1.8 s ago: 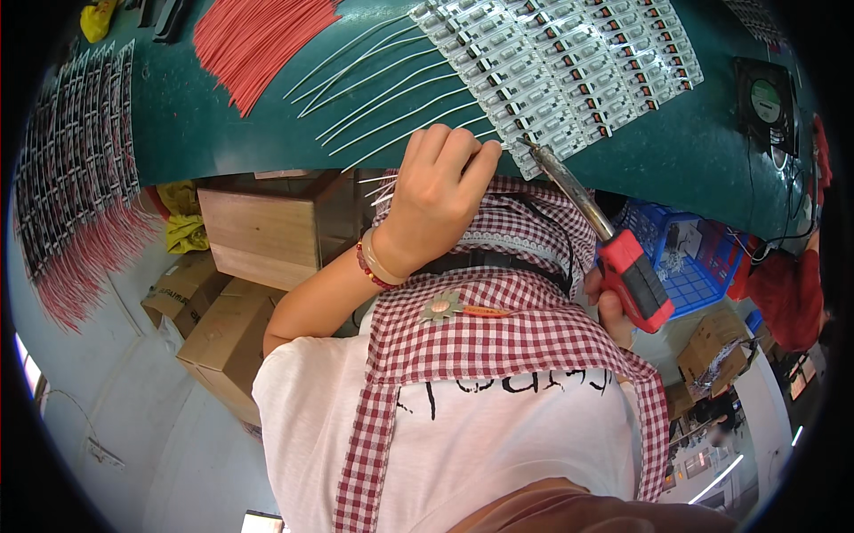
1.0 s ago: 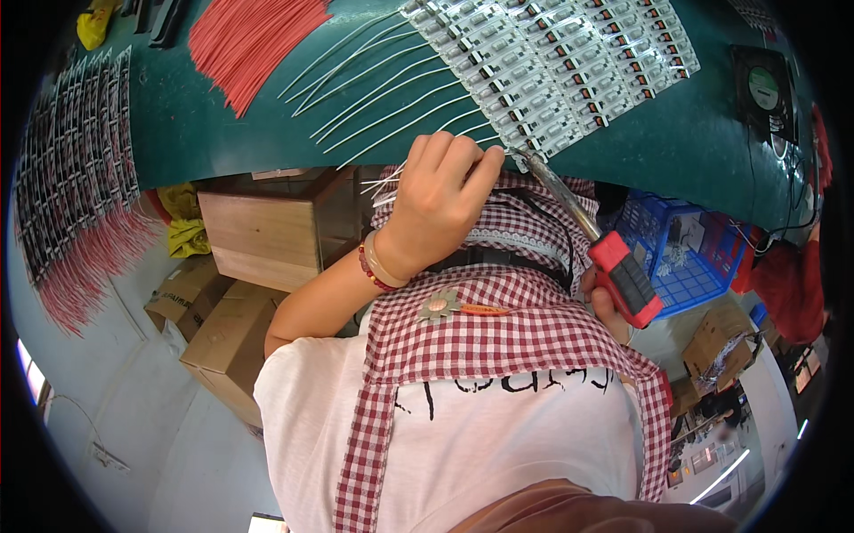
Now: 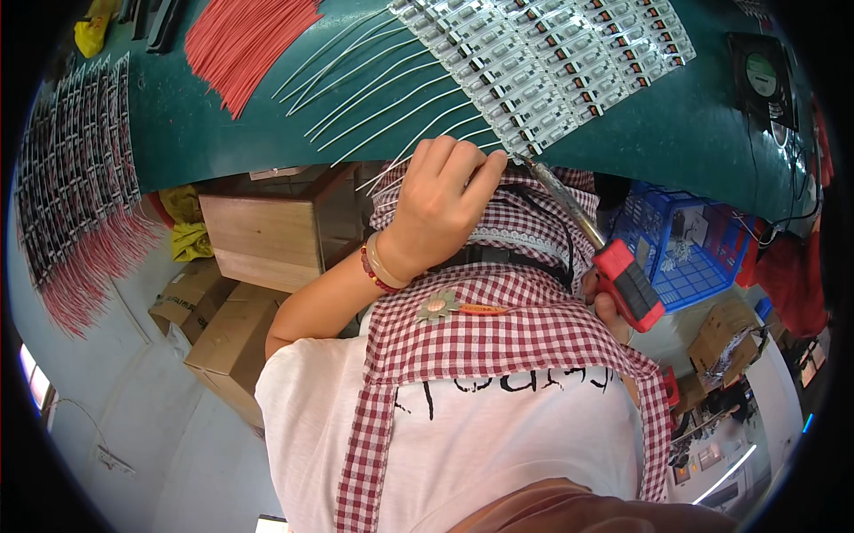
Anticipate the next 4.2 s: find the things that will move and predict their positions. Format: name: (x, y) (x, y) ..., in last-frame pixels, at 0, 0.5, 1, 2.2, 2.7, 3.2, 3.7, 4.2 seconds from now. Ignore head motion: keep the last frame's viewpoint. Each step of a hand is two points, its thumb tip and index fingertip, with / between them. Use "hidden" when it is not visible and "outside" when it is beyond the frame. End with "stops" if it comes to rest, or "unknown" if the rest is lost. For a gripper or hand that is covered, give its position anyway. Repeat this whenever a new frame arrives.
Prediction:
red and black soldering gun: (614, 260) (621, 257) (687, 212) (712, 173) (712, 166) (718, 157) (714, 159) (582, 104)
small bunch of red wires: hidden hidden hidden hidden (266, 8) (231, 7) (289, 41) (321, 102)
left hand: (477, 174)/(499, 154) (480, 168)/(499, 152) outside outside outside (228, 10)/outside (321, 19)/(329, 12) (398, 69)/(408, 48)
right hand: (587, 294)/(586, 287) (591, 292)/(590, 284) (667, 266)/(649, 209) (700, 229)/(675, 179) (698, 221)/(671, 176) (708, 216)/(678, 168) (711, 236)/(672, 172) (583, 169)/(572, 145)

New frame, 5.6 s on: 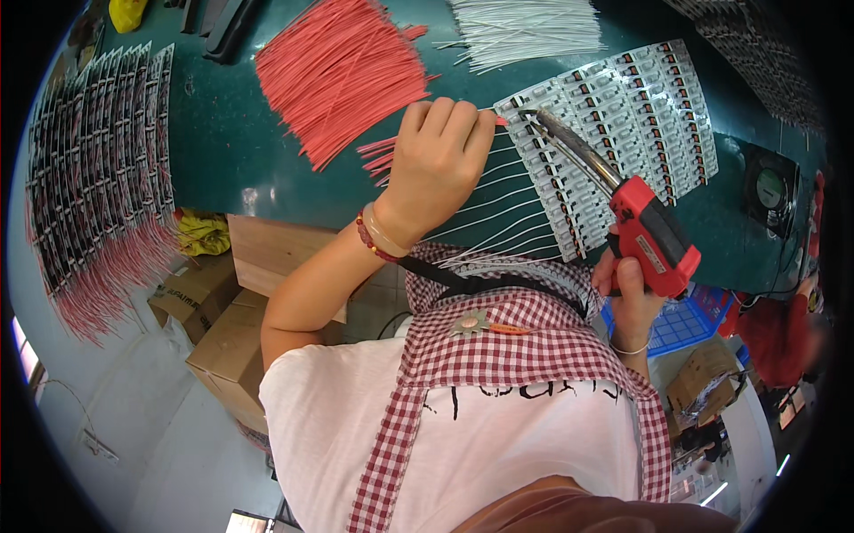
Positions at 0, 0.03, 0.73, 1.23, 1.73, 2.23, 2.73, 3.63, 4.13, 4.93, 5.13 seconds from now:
red and black soldering gun: (632, 200) (631, 201) (616, 209) (630, 217) (603, 206) (604, 210) (634, 225) (627, 230) (626, 238) (612, 239) (624, 240)
small bunch of red wires: (398, 151) (399, 151) (405, 169) (404, 163) (406, 164) (404, 167) (403, 170) (411, 177) (416, 198) stops
left hand: (480, 134)/(482, 119) (482, 137)/(484, 123) (486, 148)/(487, 132) (487, 145)/(487, 132) (487, 144)/(487, 131) (487, 147)/(489, 131) (492, 152)/(491, 135) (499, 157)/(498, 144) (505, 171)/(508, 156) stops
right hand: (625, 257)/(617, 221) (623, 258)/(616, 222) (609, 258)/(599, 255) (612, 276)/(613, 230) (592, 260)/(594, 241) (581, 265)/(588, 250) (611, 292)/(613, 238) (591, 280)/(599, 261) (600, 287)/(613, 250) (588, 284)/(591, 271) (591, 283)/(597, 270)

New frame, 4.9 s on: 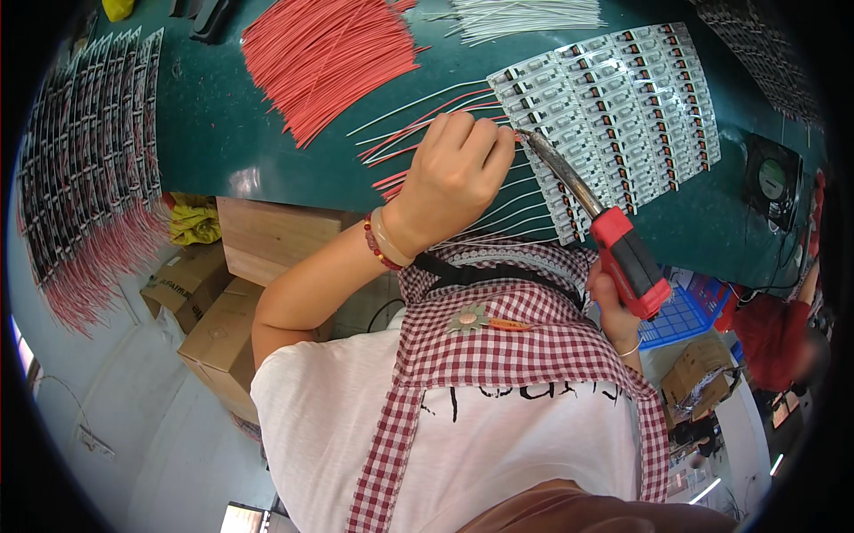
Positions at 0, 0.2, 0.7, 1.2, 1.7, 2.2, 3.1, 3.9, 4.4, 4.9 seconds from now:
red and black soldering gun: (611, 228) (624, 229) (617, 227) (623, 229) (623, 238) (624, 240) (623, 244) (613, 253) (627, 258) (635, 256)
small bunch of red wires: (406, 180) (405, 181) (406, 181) (406, 180) (408, 181) (407, 185) (408, 191) (412, 204) (407, 202) (421, 199)
left hand: (495, 152)/(507, 132) (496, 153)/(508, 132) (491, 154)/(505, 133) (494, 151)/(503, 133) (492, 162)/(509, 140) (494, 164)/(504, 143) (491, 160)/(508, 143) (497, 173)/(514, 154) (488, 174)/(501, 156) (447, 183)/(458, 179)
right hand: (586, 274)/(589, 260) (590, 273)/(596, 259) (587, 271)/(594, 257) (593, 275)/(599, 256) (591, 284)/(597, 264) (590, 282)/(597, 264) (592, 282)/(596, 266) (584, 294)/(588, 279) (593, 297)/(598, 279) (602, 303)/(617, 261)

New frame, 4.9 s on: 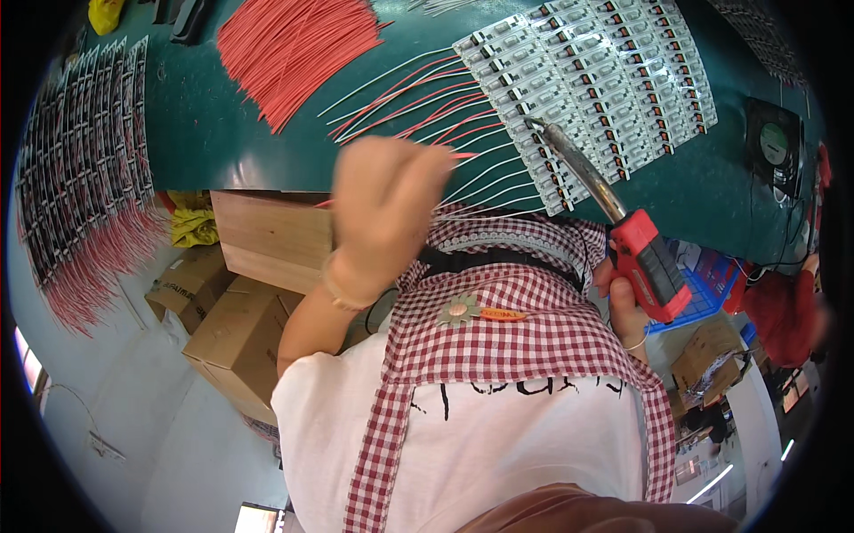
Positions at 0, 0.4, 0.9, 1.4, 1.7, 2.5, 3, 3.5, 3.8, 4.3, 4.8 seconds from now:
red and black soldering gun: (635, 232) (619, 244) (612, 239) (620, 236) (618, 230) (626, 240) (622, 244) (611, 237) (620, 239) (617, 235) (617, 229)
small bunch of red wires: (398, 177) (399, 193) (401, 192) (400, 192) (401, 193) (404, 199) (403, 199) (402, 196) stops
left hand: (425, 160)/(433, 153) (487, 153)/(494, 147) (488, 152)/(501, 145) (486, 153)/(500, 143) (487, 153)/(501, 141) (492, 166)/(508, 155) (490, 162)/(507, 151) (492, 154)/(501, 147) (493, 152)/(502, 145) (492, 149)/(503, 142) (490, 147)/(496, 139)
right hand: (602, 283)/(617, 239) (587, 283)/(590, 262) (585, 279)/(589, 261) (589, 279)/(592, 261) (591, 276)/(595, 258) (605, 291)/(607, 250) (589, 283)/(593, 265) (584, 281)/(587, 264) (588, 274)/(593, 261) (586, 271)/(590, 261) (588, 272)/(593, 249)

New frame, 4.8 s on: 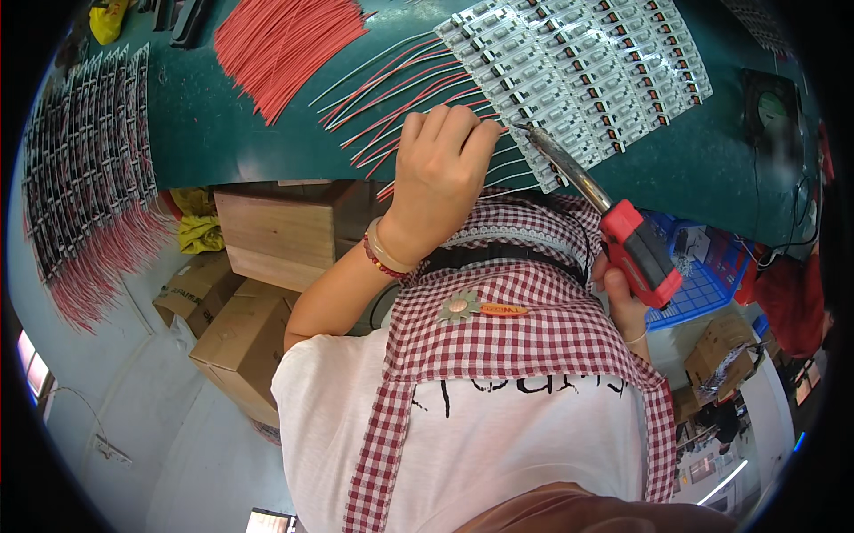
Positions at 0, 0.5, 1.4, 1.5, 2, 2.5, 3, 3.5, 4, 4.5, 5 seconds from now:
red and black soldering gun: (622, 223) (695, 230) (733, 223) (691, 219) (613, 225) (629, 235) (617, 241) (612, 241) (614, 242) (628, 247) (619, 254)
small bunch of red wires: (394, 188) (402, 182) (403, 171) (404, 171) (408, 185) (408, 193) (415, 191) (415, 191) (412, 190) (409, 191) (416, 188)
left hand: (487, 139)/(492, 130) (492, 134)/(498, 127) (489, 143)/(499, 136) (491, 142)/(500, 136) (497, 140)/(503, 136) (498, 140)/(501, 136) (509, 151)/(506, 150) (507, 154)/(509, 152) (508, 154)/(511, 152) (508, 154)/(509, 153) (515, 157)/(516, 154)
right hand: (594, 268)/(598, 244) (667, 278)/(661, 229) (717, 273)/(708, 227) (680, 274)/(670, 227) (584, 267)/(589, 252) (597, 277)/(601, 256) (589, 281)/(593, 266) (585, 280)/(588, 266) (588, 286)/(592, 268) (595, 292)/(599, 273) (589, 293)/(593, 280)

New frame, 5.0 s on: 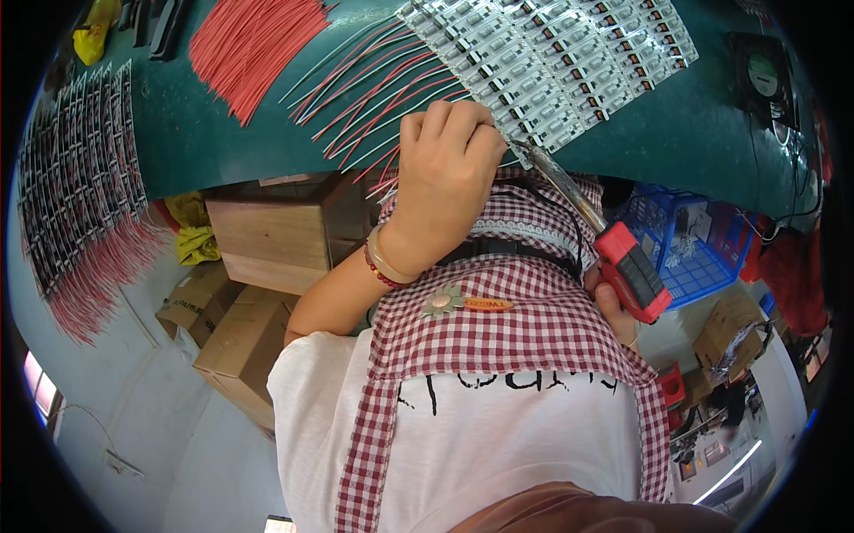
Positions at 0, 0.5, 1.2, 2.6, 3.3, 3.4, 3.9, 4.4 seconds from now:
red and black soldering gun: (615, 243) (621, 245) (621, 246) (668, 208) (645, 241) (633, 244) (615, 248) (615, 261)
left hand: (495, 145)/(495, 143) (494, 148)/(492, 142) (494, 148)/(494, 140) (390, 59)/(381, 53) (482, 150)/(484, 144) (497, 164)/(499, 159) (490, 157)/(491, 160) (494, 157)/(489, 160)
right hand: (585, 284)/(589, 270) (590, 289)/(593, 272) (588, 286)/(591, 270) (643, 257)/(640, 210) (628, 284)/(619, 235) (614, 289)/(607, 250) (589, 284)/(591, 274) (579, 292)/(586, 282)

